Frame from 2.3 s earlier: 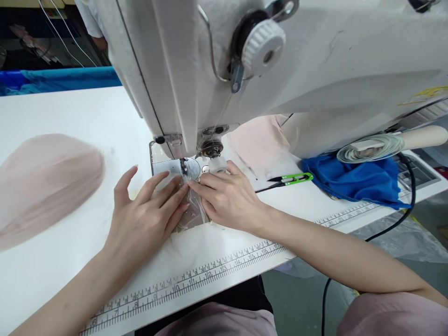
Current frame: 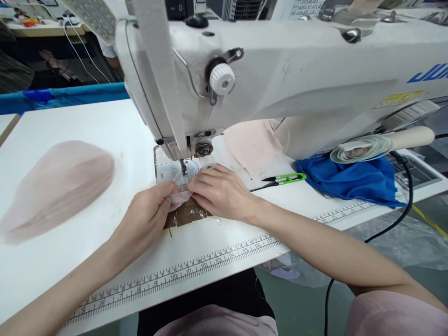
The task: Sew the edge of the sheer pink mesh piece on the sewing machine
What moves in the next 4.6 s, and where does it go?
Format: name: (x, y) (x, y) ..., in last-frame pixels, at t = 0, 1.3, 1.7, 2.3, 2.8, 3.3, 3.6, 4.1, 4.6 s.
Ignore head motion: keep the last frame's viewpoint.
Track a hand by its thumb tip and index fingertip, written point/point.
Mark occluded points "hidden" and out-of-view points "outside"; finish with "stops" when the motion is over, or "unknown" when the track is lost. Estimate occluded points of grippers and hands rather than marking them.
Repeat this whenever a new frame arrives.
sheer pink mesh piece: (179, 199) (177, 193) (190, 203) (187, 195) (184, 185) (185, 187) (185, 186) (186, 182) (186, 180)
left hand: (165, 195)/(170, 209) (172, 197)/(182, 199) (183, 209)/(189, 200) (177, 207)/(190, 195) (178, 193)/(188, 178) (178, 199)/(190, 186) (178, 198)/(191, 186) (178, 195)/(190, 183) (180, 192)/(191, 181)
right hand: (196, 187)/(191, 191) (202, 180)/(190, 186) (203, 191)/(198, 198) (201, 190)/(198, 197) (198, 179)/(192, 183) (197, 181)/(191, 185) (198, 182)/(190, 184) (196, 179)/(191, 182) (195, 175)/(194, 180)

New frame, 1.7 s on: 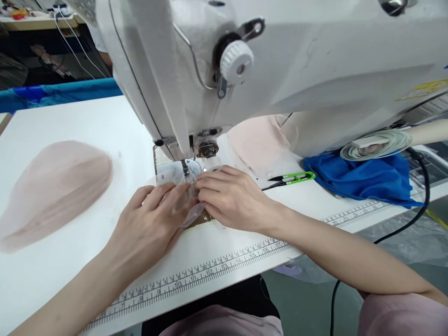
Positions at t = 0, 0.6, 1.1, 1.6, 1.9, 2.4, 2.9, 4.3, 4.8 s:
sheer pink mesh piece: (193, 207) (189, 198) (186, 187) (186, 189) (186, 189) (187, 184) (188, 182) (184, 183) (191, 185)
left hand: (185, 214)/(191, 203) (179, 212)/(192, 198) (179, 196)/(190, 180) (180, 203)/(192, 189) (180, 202)/(193, 189) (180, 199)/(192, 186) (181, 195)/(193, 183) (156, 192)/(180, 181) (170, 199)/(191, 186)
right hand: (206, 194)/(201, 201) (204, 193)/(200, 200) (200, 181)/(194, 185) (199, 183)/(193, 187) (200, 184)/(192, 187) (198, 181)/(193, 183) (197, 177)/(195, 181) (184, 204)/(191, 193) (191, 185)/(191, 166)

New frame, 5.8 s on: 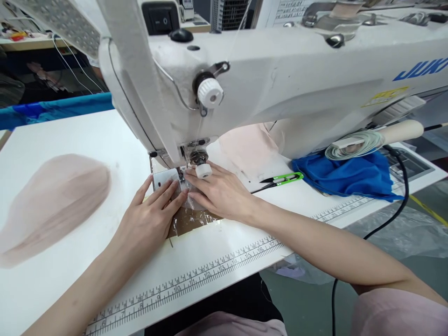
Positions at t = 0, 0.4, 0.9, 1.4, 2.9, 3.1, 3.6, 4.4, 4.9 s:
sheer pink mesh piece: (188, 189) (184, 189) (183, 188) (184, 188) (184, 185) (183, 184) (184, 182) stops
left hand: (170, 206)/(186, 192) (173, 206)/(183, 185) (173, 207)/(184, 189) (173, 206)/(185, 189) (172, 204)/(184, 186) (173, 206)/(185, 189) (173, 204)/(183, 186) (173, 193)/(181, 174) (172, 195)/(176, 178)
right hand: (189, 193)/(185, 179) (194, 192)/(188, 192) (191, 194)/(186, 198) (193, 194)/(189, 199) (194, 187)/(188, 193) (195, 188)/(187, 193) (193, 193)/(187, 194) (190, 187)/(187, 182) (202, 181)/(194, 188)

